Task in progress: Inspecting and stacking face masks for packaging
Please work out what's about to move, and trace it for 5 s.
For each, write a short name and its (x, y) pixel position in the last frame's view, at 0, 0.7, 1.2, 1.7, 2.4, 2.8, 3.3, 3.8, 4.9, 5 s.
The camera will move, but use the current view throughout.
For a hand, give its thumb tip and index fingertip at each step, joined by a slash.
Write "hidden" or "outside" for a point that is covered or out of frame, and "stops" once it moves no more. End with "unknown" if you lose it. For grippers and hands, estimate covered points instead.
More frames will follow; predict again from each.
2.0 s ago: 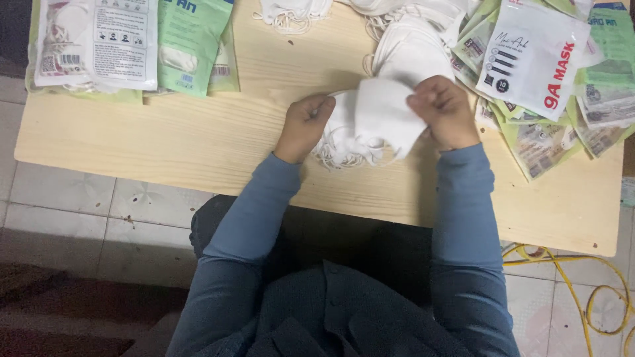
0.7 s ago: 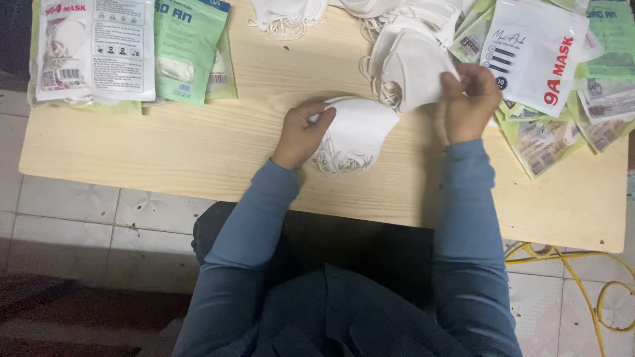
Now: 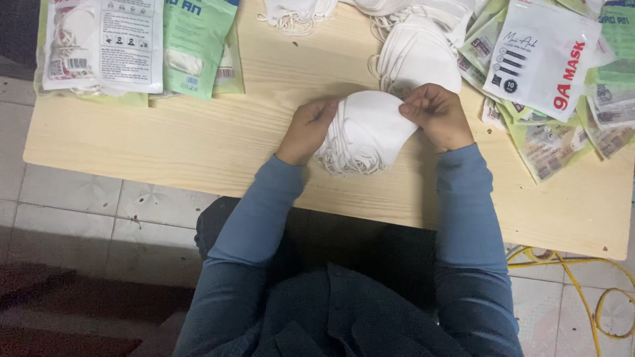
stack of white face masks: (347, 141) (358, 137) (362, 132) (361, 134) (347, 140) (351, 140) (347, 133) (397, 85) (403, 75) (403, 75)
second stack of white face masks: hidden hidden hidden hidden hidden hidden (310, 68) (325, 83) (353, 118) (354, 117)
white face mask: hidden hidden (423, 59) (421, 72) (379, 119) (373, 122) hidden hidden hidden hidden
left hand: (340, 96)/(349, 110) (333, 104)/(343, 99) (341, 110)/(340, 108) (342, 107)/(342, 104) (337, 97)/(346, 93) (343, 102)/(350, 95) (270, 69)/(279, 52) (280, 73)/(286, 61) (328, 95)/(334, 80) (331, 96)/(335, 79)
right hand: (397, 106)/(405, 101) (398, 110)/(402, 105) (414, 93)/(415, 89) (452, 81)/(458, 80) (405, 103)/(410, 97) (397, 104)/(403, 100) (354, 137)/(364, 98) (406, 92)/(425, 67) (351, 121)/(361, 109) (349, 121)/(359, 108)

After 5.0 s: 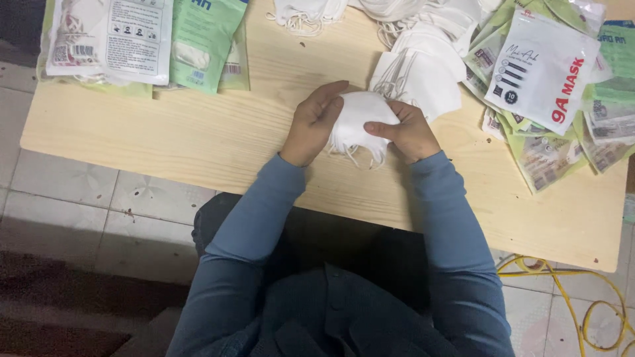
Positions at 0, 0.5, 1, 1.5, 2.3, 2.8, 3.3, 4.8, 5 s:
second stack of white face masks: (361, 121) (365, 124) (359, 123) (348, 119) (357, 122) stops
white face mask: hidden hidden (423, 85) (402, 111) (361, 120) hidden hidden hidden hidden
white face mask: hidden hidden hidden hidden hidden (422, 83) (426, 87) (358, 117) hidden
right hand: (356, 124)/(366, 112) (427, 89)/(445, 78) (443, 94)/(455, 80) (423, 92)/(427, 86) (430, 90)/(437, 81) (433, 100)/(453, 82) (448, 87)/(459, 84) (421, 104)/(442, 83) (437, 93)/(445, 87)

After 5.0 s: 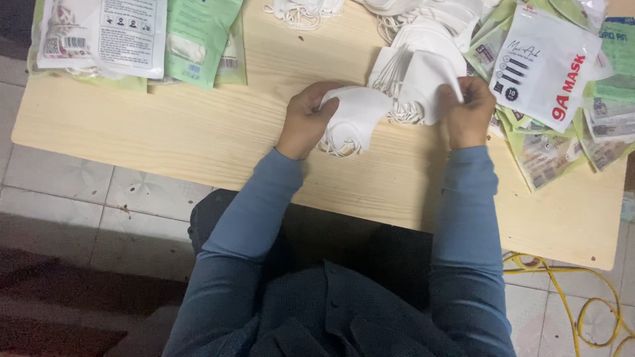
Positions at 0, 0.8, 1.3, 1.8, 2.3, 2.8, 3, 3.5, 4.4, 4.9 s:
second stack of white face masks: (354, 116) (358, 119) (360, 120) (357, 117) (357, 117) (352, 118) (343, 119) (362, 122) (359, 123) (345, 127)
white face mask: (429, 84) (370, 116) hidden hidden hidden hidden hidden hidden hidden hidden
white face mask: hidden hidden hidden (423, 76) (424, 80) (406, 90) (379, 114) (370, 119) hidden hidden
white face mask: hidden hidden hidden hidden hidden hidden hidden (417, 72) (418, 81) (382, 117)
left hand: (339, 99)/(343, 84) (341, 99)/(335, 75) (340, 104)/(339, 80) (334, 97)/(335, 72) (339, 105)/(350, 97) (337, 104)/(347, 98) stops
right hand: (438, 89)/(446, 83) (359, 116)/(374, 103) (416, 88)/(421, 82) (426, 94)/(459, 72) (446, 86)/(455, 81) (434, 89)/(436, 87) (400, 105)/(402, 104) (431, 88)/(452, 69) (442, 86)/(451, 76) (409, 101)/(415, 95)

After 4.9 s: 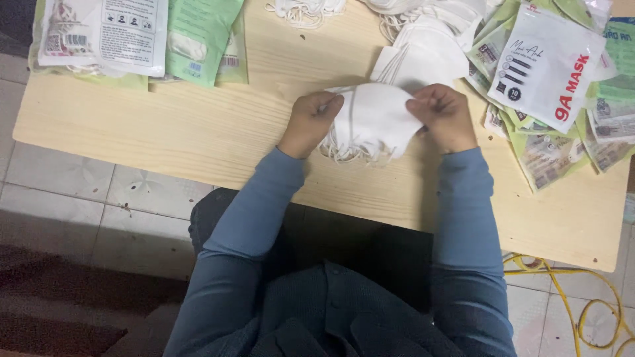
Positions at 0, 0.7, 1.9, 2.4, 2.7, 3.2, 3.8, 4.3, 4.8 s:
second stack of white face masks: (345, 127) (363, 125) (354, 124) (363, 122) (359, 127) (357, 122) (357, 127) (359, 122) (355, 122)
white face mask: hidden (417, 71) (376, 111) (369, 116) hidden hidden hidden hidden hidden
white face mask: hidden hidden hidden (421, 73) (421, 73) (441, 76) (367, 119) (365, 117) hidden
left hand: (344, 96)/(347, 100) (346, 100)/(349, 103) (342, 94)/(346, 97) (345, 98)/(348, 101) (345, 102)/(342, 103) (336, 94)/(338, 95) (344, 92)/(351, 87) (340, 91)/(347, 88) (336, 91)/(344, 87)
right hand: (410, 101)/(416, 96) (422, 90)/(435, 77) (383, 111)/(397, 82) (433, 90)/(452, 75) (425, 99)/(461, 72) (477, 73)/(483, 77) (391, 101)/(396, 103) (418, 100)/(451, 76) (440, 88)/(445, 86)

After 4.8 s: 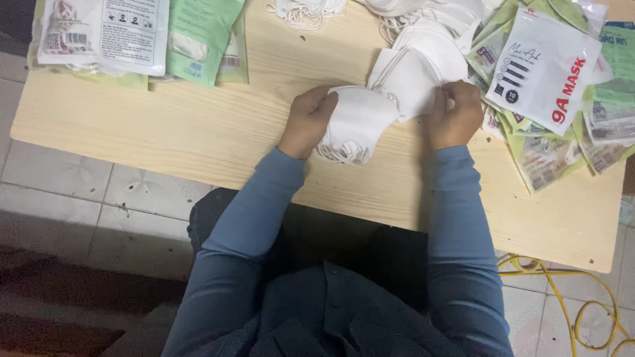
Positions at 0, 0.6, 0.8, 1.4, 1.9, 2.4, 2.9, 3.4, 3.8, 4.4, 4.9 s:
second stack of white face masks: (355, 122) (344, 128) (354, 130) (360, 125) (355, 124) (351, 130) (359, 126) (361, 123) (354, 121) (351, 127) (358, 124)
white face mask: (415, 81) (383, 118) (372, 122) (368, 120) hidden hidden hidden hidden hidden hidden hidden
white face mask: hidden hidden hidden (416, 74) (435, 76) (372, 122) (367, 121) hidden hidden hidden hidden
white face mask: hidden hidden hidden hidden hidden hidden hidden (412, 73) (430, 71) (372, 119) (366, 119)
left hand: (336, 91)/(344, 88) (339, 89)/(349, 86) (345, 92)/(354, 87) (346, 96)/(351, 88) (340, 91)/(346, 85) (343, 91)/(349, 84) (354, 100)/(354, 89) (345, 94)/(348, 87) stops
right hand: (439, 89)/(444, 88) (411, 100)/(415, 97) (398, 104)/(403, 103) (421, 102)/(452, 76) (467, 75)/(477, 74) (392, 105)/(399, 103) (386, 103)/(390, 103) (413, 98)/(440, 76) (457, 79)/(465, 76) (391, 105)/(395, 104) (409, 99)/(439, 72)

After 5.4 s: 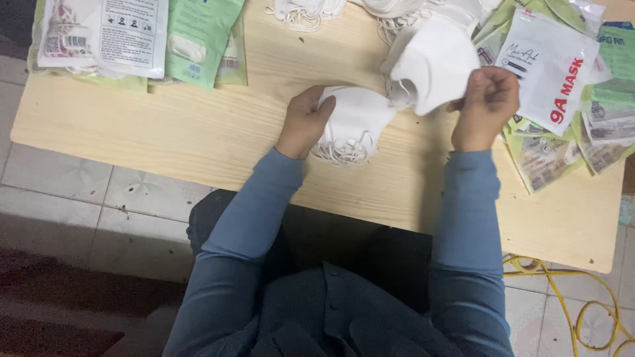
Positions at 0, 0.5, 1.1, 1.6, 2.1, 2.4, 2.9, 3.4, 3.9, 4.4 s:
second stack of white face masks: (352, 122) (346, 128) (358, 125) (357, 129) (351, 139) (343, 131) (400, 84) (417, 72) stops
white face mask: (435, 65) (369, 116) (365, 118) hidden hidden hidden hidden hidden hidden hidden
white face mask: hidden (423, 64) (423, 64) (421, 84) (363, 122) (315, 66) (319, 77) (348, 114) (348, 114) (343, 108)
white face mask: hidden hidden hidden hidden hidden hidden hidden hidden (426, 75) (393, 108)
left hand: (336, 94)/(339, 85) (335, 91)/(341, 84) (340, 101)/(341, 85) (338, 104)/(348, 98) (343, 99)/(341, 95) (286, 66)/(288, 49) (294, 69)/(300, 73) (332, 91)/(348, 89) (335, 87)/(344, 86) (329, 83)/(340, 82)
right hand: (467, 73)/(472, 75) (400, 100)/(401, 101) (421, 96)/(446, 80) (439, 81)/(441, 82) (394, 98)/(394, 98) (358, 116)/(376, 87) (404, 93)/(433, 66) (437, 85)/(457, 59) (447, 83)/(450, 79) (418, 88)/(423, 87)

